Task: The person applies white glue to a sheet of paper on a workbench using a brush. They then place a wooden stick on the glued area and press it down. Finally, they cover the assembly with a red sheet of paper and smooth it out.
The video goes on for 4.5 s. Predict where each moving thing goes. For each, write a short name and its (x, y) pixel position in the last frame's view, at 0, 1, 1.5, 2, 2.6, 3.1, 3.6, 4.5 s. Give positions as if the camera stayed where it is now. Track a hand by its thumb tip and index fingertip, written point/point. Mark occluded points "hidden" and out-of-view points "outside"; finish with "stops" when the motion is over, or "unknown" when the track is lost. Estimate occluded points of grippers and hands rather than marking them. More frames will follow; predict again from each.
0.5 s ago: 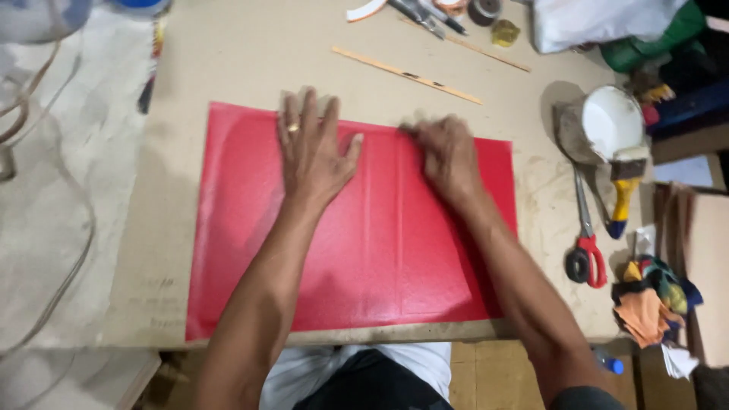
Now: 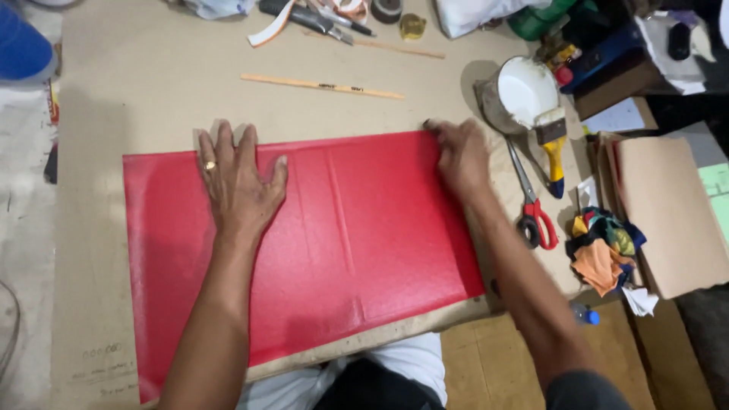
small dark smoothing tool: (432, 125) (470, 304) (446, 229) (406, 233) (366, 302) (306, 177) (324, 359) (240, 221)
left hand: (283, 165)/(251, 131) (305, 169)/(250, 128) (298, 171)/(251, 132) (303, 167)/(240, 118) (239, 279)/(199, 237) (210, 365)/(164, 319) (215, 366)/(165, 320) (205, 372)/(160, 326)
right hand: (437, 146)/(429, 141) (486, 304)/(470, 298) (461, 233)/(438, 231) (419, 257)/(420, 261) (386, 295)/(370, 293) (330, 175)/(304, 177) (327, 339)/(332, 351) (262, 229)/(256, 237)

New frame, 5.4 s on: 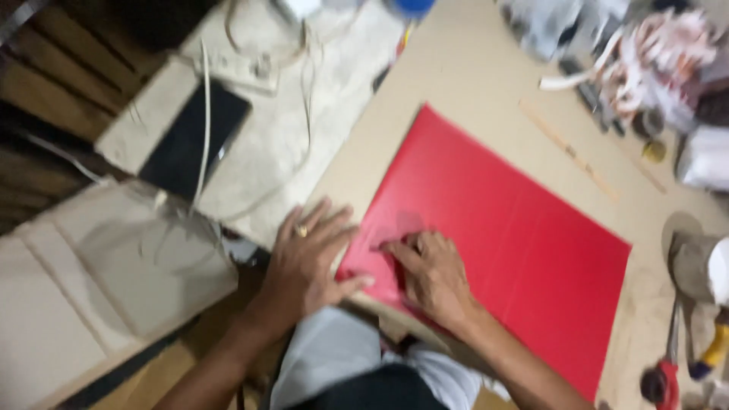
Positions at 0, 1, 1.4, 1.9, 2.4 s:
small dark smoothing tool: (380, 247) (429, 122) (460, 128) (415, 151) (411, 302)
left hand: (369, 282)/(360, 229) (366, 281)/(359, 224) (364, 281)/(361, 228) (341, 285)/(355, 211) (367, 288)/(363, 233)
right hand: (409, 245)/(394, 233) (423, 144)/(420, 154) (463, 146)/(453, 142) (420, 177)/(412, 173) (429, 310)/(415, 292)

